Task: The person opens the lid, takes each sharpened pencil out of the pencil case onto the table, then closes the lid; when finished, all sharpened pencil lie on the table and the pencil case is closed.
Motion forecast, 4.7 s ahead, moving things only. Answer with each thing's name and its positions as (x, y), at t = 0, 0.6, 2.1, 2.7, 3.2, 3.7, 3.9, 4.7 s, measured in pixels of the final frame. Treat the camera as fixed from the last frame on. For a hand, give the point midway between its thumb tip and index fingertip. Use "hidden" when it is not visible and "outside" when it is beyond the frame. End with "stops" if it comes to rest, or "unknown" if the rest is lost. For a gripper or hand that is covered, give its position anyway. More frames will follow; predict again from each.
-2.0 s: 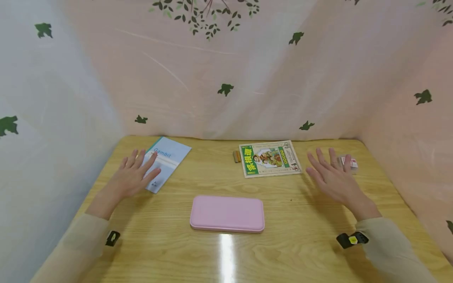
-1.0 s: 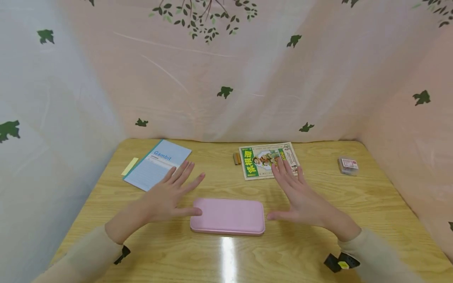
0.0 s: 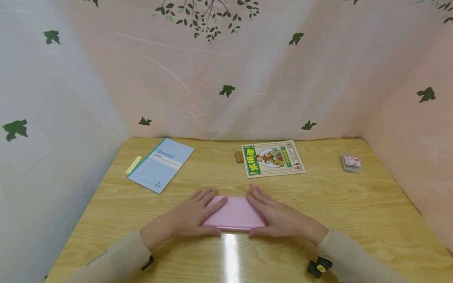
left hand: (224, 215) (214, 212) (211, 212) (212, 213) (211, 212) (211, 211) (209, 211) (206, 203)
right hand: (249, 212) (249, 212) (246, 211) (248, 211) (249, 210) (249, 209) (248, 209) (251, 189)

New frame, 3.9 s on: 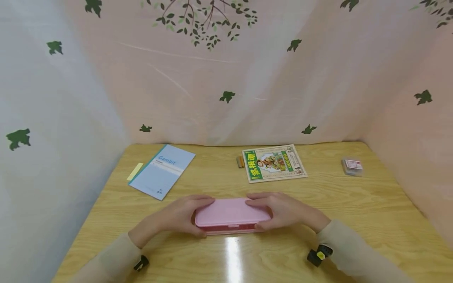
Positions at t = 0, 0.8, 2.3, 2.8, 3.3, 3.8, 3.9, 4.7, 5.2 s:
pink pencil case: (232, 216) (232, 215) (231, 205) stops
left hand: (211, 216) (208, 209) (203, 204) stops
right hand: (250, 214) (253, 193) (244, 212) (245, 207) (246, 209) (246, 210) (246, 209) (249, 207) (253, 205)

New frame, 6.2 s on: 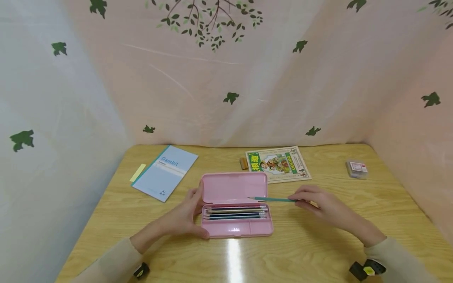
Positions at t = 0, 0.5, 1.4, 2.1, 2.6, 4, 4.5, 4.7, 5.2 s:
teal pencil: (275, 200) (298, 190) (309, 188) stops
right hand: (294, 202) (313, 193) (321, 190) (322, 189) (321, 187) (252, 207) (246, 211) stops

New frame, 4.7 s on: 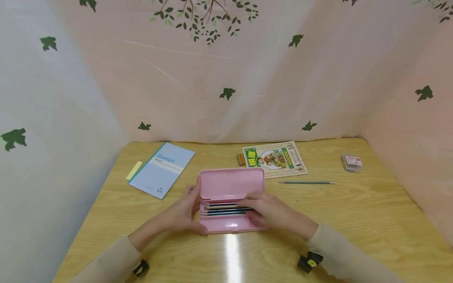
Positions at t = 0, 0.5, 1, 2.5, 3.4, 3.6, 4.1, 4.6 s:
yellow pencil: (228, 207) (228, 207) (229, 207) (231, 210) (231, 211) (230, 211) (235, 208) (268, 196)
right hand: (242, 209) (243, 207) (242, 207) (242, 210) (241, 209) (241, 209) (246, 209) (278, 198)

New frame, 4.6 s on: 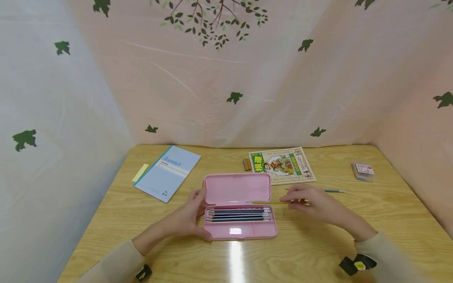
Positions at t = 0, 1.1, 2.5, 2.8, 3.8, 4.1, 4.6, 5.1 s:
yellow pencil: (275, 203) (314, 197) stops
right hand: (285, 205) (323, 198) (322, 197) (319, 191) (257, 209) (251, 212) (249, 212) (247, 212)

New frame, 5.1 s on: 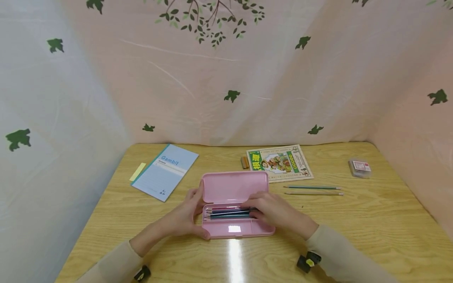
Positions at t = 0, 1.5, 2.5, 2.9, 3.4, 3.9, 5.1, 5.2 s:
dark blue pencil: (232, 213) (232, 214) (232, 215) (232, 215) (232, 214) (245, 200) (314, 198) (315, 199)
right hand: (245, 210) (245, 211) (246, 211) (246, 211) (246, 210) (260, 201) (324, 200) (325, 201)

